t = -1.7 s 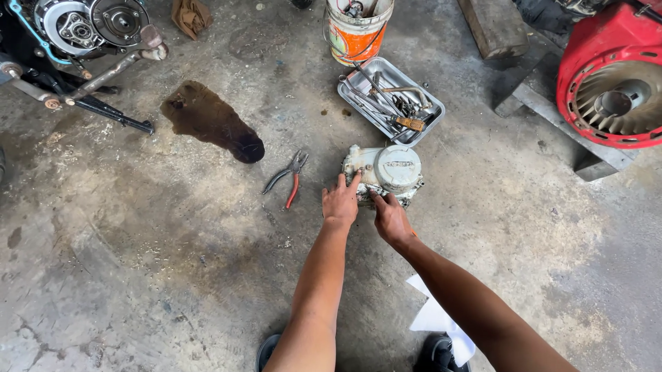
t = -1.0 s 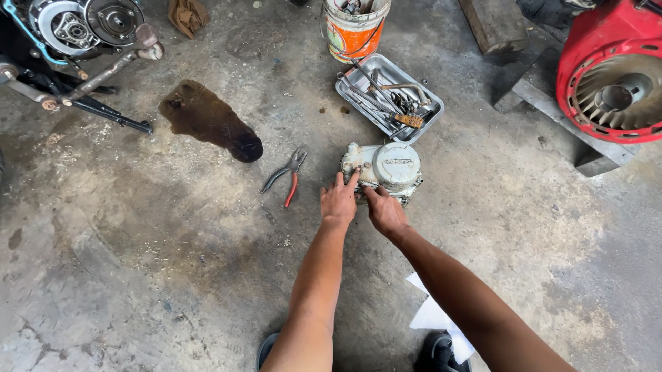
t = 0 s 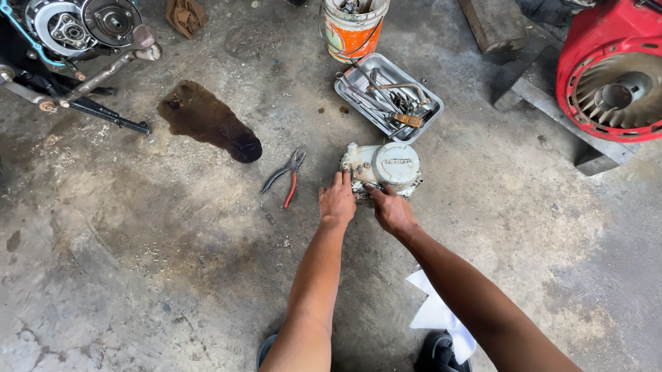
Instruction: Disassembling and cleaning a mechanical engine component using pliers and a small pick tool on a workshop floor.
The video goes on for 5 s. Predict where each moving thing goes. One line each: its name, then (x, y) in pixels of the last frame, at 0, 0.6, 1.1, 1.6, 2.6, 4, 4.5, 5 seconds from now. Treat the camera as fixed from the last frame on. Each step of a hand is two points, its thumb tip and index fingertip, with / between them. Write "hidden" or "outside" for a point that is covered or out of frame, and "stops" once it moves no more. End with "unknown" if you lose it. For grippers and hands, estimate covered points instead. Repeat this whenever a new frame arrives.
right hand: (374, 197)/(365, 188) (375, 197)/(370, 190) (385, 200)/(375, 191) (371, 197)/(359, 188) (358, 207)/(358, 192) (364, 201)/(363, 188) (361, 203)/(359, 191) (358, 201)/(358, 188)

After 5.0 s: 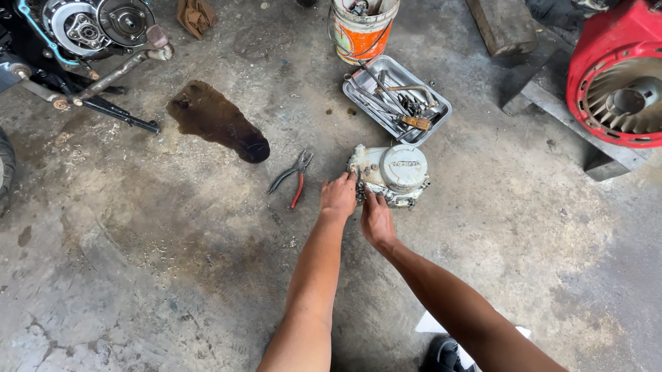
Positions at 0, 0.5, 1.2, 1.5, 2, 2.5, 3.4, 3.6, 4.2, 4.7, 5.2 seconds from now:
silver engine cover: (389, 175) (388, 174) (388, 175) (387, 175) (389, 175) (390, 175) (386, 172) (383, 174) (364, 178) (331, 187) (314, 189)
orange-handled pick tool: hidden hidden hidden hidden hidden hidden hidden (420, 201) (406, 200) (377, 203) (358, 205)
pliers with red and black handles: (296, 174) (296, 174) (296, 174) (296, 174) (296, 174) (296, 174) (296, 174) (296, 174) (296, 174) (288, 175) (272, 175)
left hand: (353, 194)/(352, 172) (352, 196)/(351, 171) (349, 193)/(351, 172) (348, 193)/(351, 172) (349, 194)/(351, 172) (352, 196)/(352, 172) (354, 201)/(350, 172) (350, 198)/(348, 172) (334, 203)/(331, 182) (308, 220)/(299, 198) (296, 227)/(284, 209)
right hand: (364, 203)/(364, 190) (364, 201)/(363, 188) (367, 200)/(364, 188) (364, 199)/(362, 190) (364, 201)/(363, 189) (364, 207)/(363, 195) (373, 194)/(381, 182) (415, 168)/(433, 166) (395, 171)/(405, 170) (357, 180)/(365, 170) (340, 184)/(351, 173)

